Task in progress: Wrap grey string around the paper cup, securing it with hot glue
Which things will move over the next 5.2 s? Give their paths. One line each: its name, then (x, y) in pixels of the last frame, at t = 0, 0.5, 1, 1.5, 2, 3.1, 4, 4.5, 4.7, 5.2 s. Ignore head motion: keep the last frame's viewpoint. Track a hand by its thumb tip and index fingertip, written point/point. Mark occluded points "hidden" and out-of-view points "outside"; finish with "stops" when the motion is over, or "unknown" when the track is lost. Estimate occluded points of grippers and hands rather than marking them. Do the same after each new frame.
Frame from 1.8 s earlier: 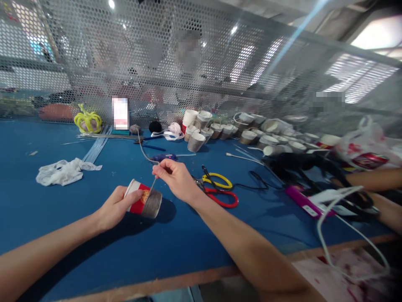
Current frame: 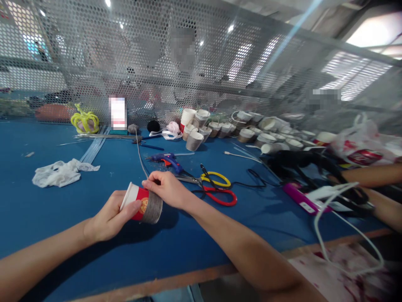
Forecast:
red and white paper cup partly wrapped in string: (143, 204) (140, 194) (138, 193) (138, 198) (139, 195) (137, 191) stops
blue hot glue gun: (166, 160) (166, 160) (166, 160) (166, 160) (167, 160) (171, 180) (169, 191) (169, 191) (167, 193) (170, 188)
grey string: (143, 166) (140, 166) (139, 163) (135, 164) (135, 163) stops
left hand: (139, 201)/(135, 217) (136, 194)/(131, 211) (138, 182)/(139, 195) (142, 187)/(135, 201) (142, 189)/(137, 203) (137, 182)/(130, 197) (136, 182)/(137, 196) (137, 182)/(137, 197) (137, 182)/(134, 197) (138, 182)/(137, 197)
right hand: (143, 183)/(150, 190) (149, 168)/(143, 185) (143, 208)/(141, 180) (141, 210)/(134, 185) (170, 160)/(172, 159) (170, 191)/(177, 199) (172, 199)/(176, 203) (172, 200)/(177, 204) (172, 202)/(176, 205) (172, 198)/(176, 201)

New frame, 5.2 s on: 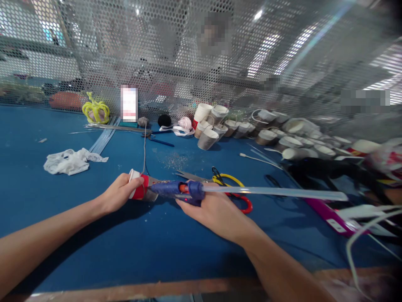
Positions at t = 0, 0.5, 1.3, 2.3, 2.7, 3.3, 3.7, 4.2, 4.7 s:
blue hot glue gun: (182, 190) (183, 182) (184, 181) (186, 179) (186, 179) (184, 189) (179, 197) (182, 192) (183, 182)
left hand: (146, 179)/(144, 194) (145, 181)/(136, 195) (145, 181)/(135, 196) (144, 184)/(132, 196) (144, 185)/(132, 196) (145, 181)/(142, 198) (145, 179)/(142, 196) (145, 180)/(141, 196) (144, 183)/(134, 197)
right hand: (182, 199)/(185, 203) (180, 194)/(183, 197) (183, 193)/(193, 203) (183, 190)/(193, 203) (183, 190)/(191, 203) (184, 198)/(187, 203) (183, 205)/(187, 209) (183, 202)/(189, 206) (183, 192)/(185, 197)

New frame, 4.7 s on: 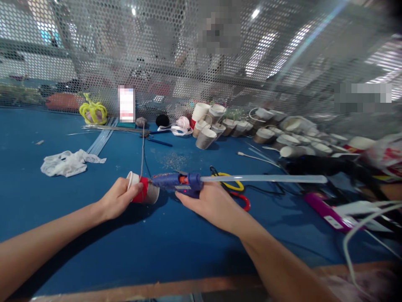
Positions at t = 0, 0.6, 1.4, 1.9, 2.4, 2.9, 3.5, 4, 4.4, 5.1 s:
red and white paper cup partly wrapped in string: (143, 189) (143, 190) (144, 190) (143, 191) (145, 193) (145, 195) (147, 199) (148, 201) stops
blue hot glue gun: (180, 182) (179, 177) (183, 151) (176, 152) (177, 159) stops
grey string: (143, 157) (142, 157) (142, 158) (142, 158) (143, 159) (159, 155) (162, 157) (158, 159) (155, 163) (150, 161)
left hand: (142, 184)/(132, 198) (142, 187)/(131, 199) (143, 187)/(138, 202) (144, 187)/(141, 203) (145, 191)/(138, 207) (145, 184)/(137, 198) (147, 188)/(140, 203) (146, 194)/(139, 212) (144, 198)/(134, 216) (143, 203)/(137, 221)
right hand: (180, 192)/(183, 197) (178, 188)/(188, 199) (180, 156)/(182, 163) (173, 154)/(177, 162) (149, 164)/(151, 173) (155, 158)/(159, 166) (158, 158)/(161, 166) (154, 165)/(157, 172) (151, 170)/(155, 178) (148, 178)/(153, 184)

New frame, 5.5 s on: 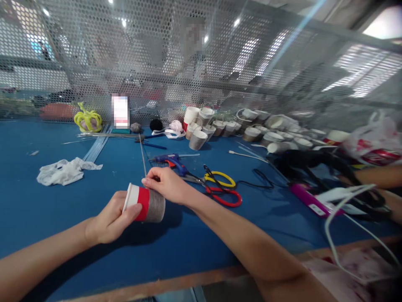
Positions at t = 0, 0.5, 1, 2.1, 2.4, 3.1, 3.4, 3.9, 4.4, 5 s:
red and white paper cup partly wrapped in string: (144, 204) (145, 204) (143, 196) (143, 201) (142, 195) (140, 193) stops
blue hot glue gun: (171, 160) (171, 160) (171, 160) (171, 160) (171, 160) (175, 151) (175, 165) (174, 176) (174, 177) (174, 180)
grey string: (144, 164) (144, 164) (142, 162) (134, 163) (135, 162) stops
left hand: (140, 203)/(137, 221) (140, 203)/(135, 223) (138, 199)/(138, 214) (147, 189)/(137, 206) (144, 184)/(143, 202) (141, 182)/(136, 202) (140, 182)/(133, 201) (140, 181)/(134, 200) (140, 180)/(134, 200) (141, 179)/(143, 196)
right hand: (143, 181)/(149, 186) (143, 181)/(148, 186) (149, 166)/(146, 182) (153, 187)/(134, 191) (170, 154)/(168, 163) (176, 163)/(176, 159) (176, 179)/(174, 181) (173, 189)/(178, 195) (174, 190)/(179, 197) (175, 193)/(180, 200)

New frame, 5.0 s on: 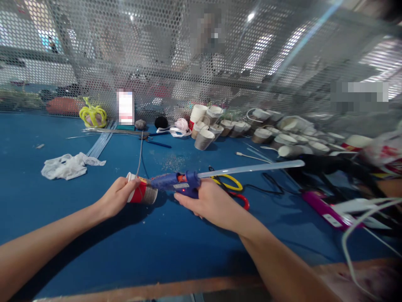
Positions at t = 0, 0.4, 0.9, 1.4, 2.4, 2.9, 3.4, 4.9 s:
blue hot glue gun: (179, 181) (179, 182) (177, 188) (176, 188) (176, 190) (177, 188) (179, 179) (180, 179)
left hand: (144, 178)/(145, 195) (142, 179)/(141, 197) (142, 177)/(145, 195) (143, 177)/(147, 193) (143, 176)/(145, 193) (143, 178)/(145, 196) (142, 181)/(134, 199) (142, 182)/(134, 201)

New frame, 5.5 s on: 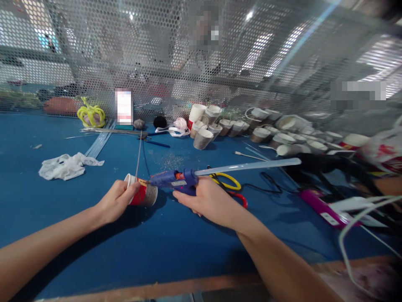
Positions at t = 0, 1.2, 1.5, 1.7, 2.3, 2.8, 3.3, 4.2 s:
blue hot glue gun: (177, 179) (175, 192) (175, 190) (177, 183) (175, 176) (179, 162) (179, 153) (179, 156)
grey string: (138, 159) (139, 158) (139, 158) (139, 159) (138, 159) (138, 158) (138, 159) (150, 156)
left hand: (141, 183)/(133, 202) (141, 179)/(145, 199) (141, 180)/(143, 199) (140, 180)/(139, 199) (140, 182)/(131, 201) (139, 182)/(132, 202) stops
right hand: (178, 192)/(183, 198) (179, 203)/(180, 209) (178, 201)/(176, 202) (179, 197)/(182, 203) (175, 189)/(182, 199) (175, 175)/(180, 179) (175, 155)/(179, 163) (145, 162)/(144, 170)

